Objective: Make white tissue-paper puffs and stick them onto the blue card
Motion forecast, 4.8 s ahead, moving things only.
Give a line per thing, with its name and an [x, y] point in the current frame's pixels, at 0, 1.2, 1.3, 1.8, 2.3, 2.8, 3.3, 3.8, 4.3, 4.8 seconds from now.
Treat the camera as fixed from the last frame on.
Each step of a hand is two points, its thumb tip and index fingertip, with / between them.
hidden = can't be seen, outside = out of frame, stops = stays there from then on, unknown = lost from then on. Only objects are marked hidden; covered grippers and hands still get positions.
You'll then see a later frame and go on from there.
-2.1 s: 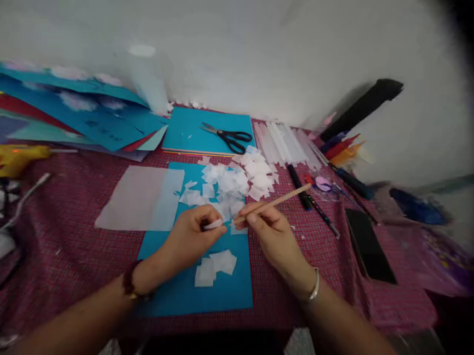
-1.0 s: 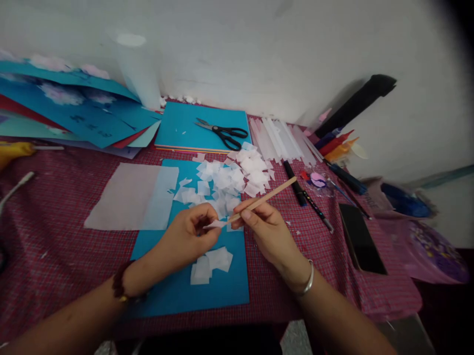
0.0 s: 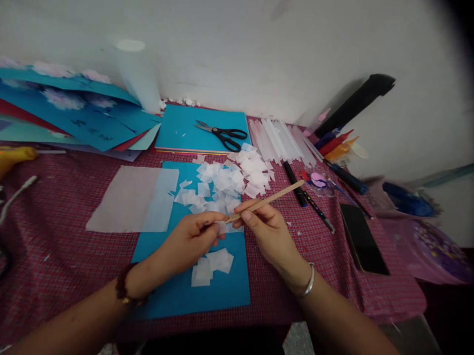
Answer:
flat wooden stick: [265, 201] [256, 199] [254, 201] [246, 204] [249, 203] [257, 200] [267, 199] stops

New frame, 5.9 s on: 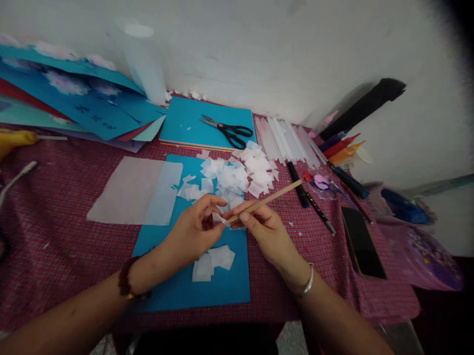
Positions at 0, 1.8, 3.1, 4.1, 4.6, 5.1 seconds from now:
flat wooden stick: [264, 201] [266, 194] [250, 205] [280, 197] [286, 196] [276, 199]
small stack of white tissue squares: [218, 255] hidden [226, 221] [241, 220] [234, 220] [227, 218]
left hand: [227, 224]/[226, 207] [222, 274]/[227, 271] [226, 221]/[215, 222] [244, 216]/[237, 207] [233, 218]/[232, 216] [230, 217]/[229, 220]
right hand: [241, 214]/[235, 213] [246, 210]/[241, 210] [233, 223]/[233, 218] [250, 215]/[247, 215] [262, 206]/[254, 202] [254, 208]/[247, 205]

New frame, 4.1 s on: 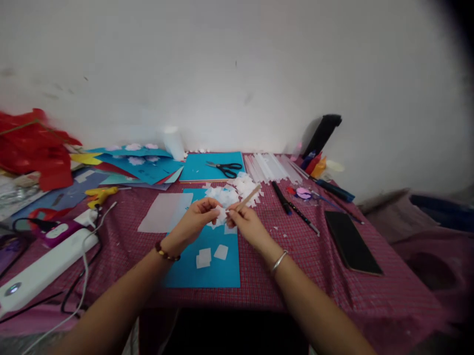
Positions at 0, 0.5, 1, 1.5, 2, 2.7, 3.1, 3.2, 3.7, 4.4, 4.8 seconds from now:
left hand: [222, 212]/[220, 209] [222, 220]/[223, 220] [220, 219]/[220, 222] [220, 220]/[217, 221] [218, 218]/[217, 218] [217, 217]/[220, 218] [218, 217]/[220, 220] [218, 217]/[220, 214] [221, 221]/[219, 226] [222, 223]/[219, 227] [222, 225]/[222, 220]
right hand: [227, 212]/[227, 214] [234, 206]/[230, 204] [232, 209]/[227, 208] [229, 210]/[224, 211] [232, 208]/[226, 208] [230, 208]/[226, 209] [228, 208]/[224, 210] [229, 208]/[226, 209] [229, 209]/[226, 210] [229, 209]/[227, 209] [232, 207]/[228, 208]

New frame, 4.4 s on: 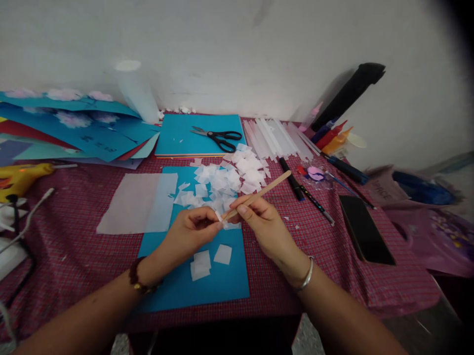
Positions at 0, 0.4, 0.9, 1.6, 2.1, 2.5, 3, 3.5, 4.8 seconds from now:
flat wooden stick: [257, 195] [256, 195] [257, 194] [257, 194] [256, 194] [268, 192] [262, 200] [256, 211] [260, 194]
small stack of white tissue squares: [220, 217] [222, 214] [220, 218] [218, 212] [217, 219] [218, 220] [211, 221] [210, 226] [224, 213]
left hand: [225, 224]/[220, 228] [224, 226]/[223, 218] [218, 221]/[219, 221] [217, 215]/[215, 215] [209, 214]/[219, 216] [220, 220]/[223, 219] [217, 211]/[212, 223] [218, 212]/[213, 223] [220, 216]/[227, 220]
right hand: [237, 207]/[233, 206] [240, 203]/[234, 203] [240, 203]/[235, 204] [246, 198]/[241, 199] [237, 205]/[232, 207] [243, 203]/[236, 203] [237, 213]/[229, 216] [227, 225]/[213, 228] [238, 203]/[236, 200]

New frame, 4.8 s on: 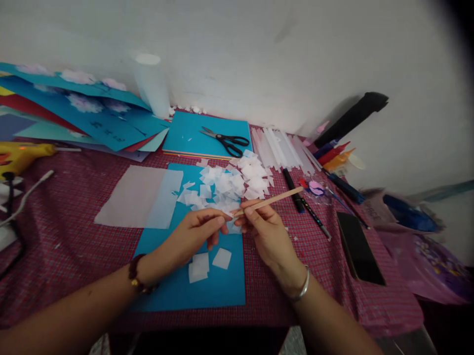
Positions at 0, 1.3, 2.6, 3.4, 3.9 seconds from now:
flat wooden stick: [267, 202] [259, 206] [264, 212] [259, 206] [267, 199]
small stack of white tissue squares: [229, 217] [226, 225] [226, 221] [225, 221] [222, 207]
left hand: [225, 219]/[230, 224] [226, 230]/[223, 234] [221, 226]/[219, 235] [228, 221]/[227, 227] [219, 213]/[219, 222]
right hand: [245, 208]/[243, 206] [237, 215]/[235, 212] [233, 219]/[227, 217] [239, 215]/[236, 212] [246, 205]/[243, 203]

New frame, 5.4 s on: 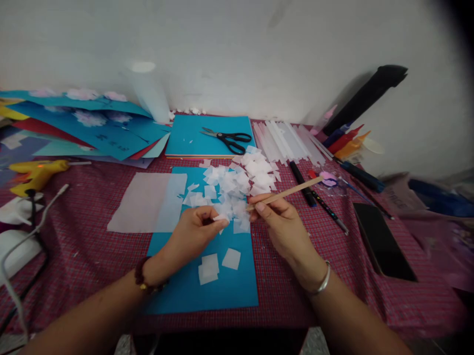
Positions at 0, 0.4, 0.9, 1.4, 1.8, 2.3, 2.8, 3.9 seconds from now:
flat wooden stick: [284, 194] [284, 196] [267, 201] [263, 201] [259, 205] [252, 206] [269, 202] [271, 204]
small stack of white tissue squares: [221, 219] [226, 226] [232, 230] [228, 230] [229, 231] [230, 226] [224, 226] [224, 225]
left hand: [228, 220]/[217, 229] [228, 227]/[227, 231] [230, 226]/[231, 232] [233, 229]/[222, 237] [232, 231]/[219, 241] [230, 229]/[230, 236] [226, 231]/[223, 231] [228, 229]/[228, 223]
right hand: [255, 205]/[251, 200] [249, 211]/[245, 210] [243, 217]/[239, 215] [242, 215]/[240, 213] [241, 218]/[236, 217] [237, 216]/[233, 216] [244, 214]/[239, 212] [242, 217]/[235, 216]

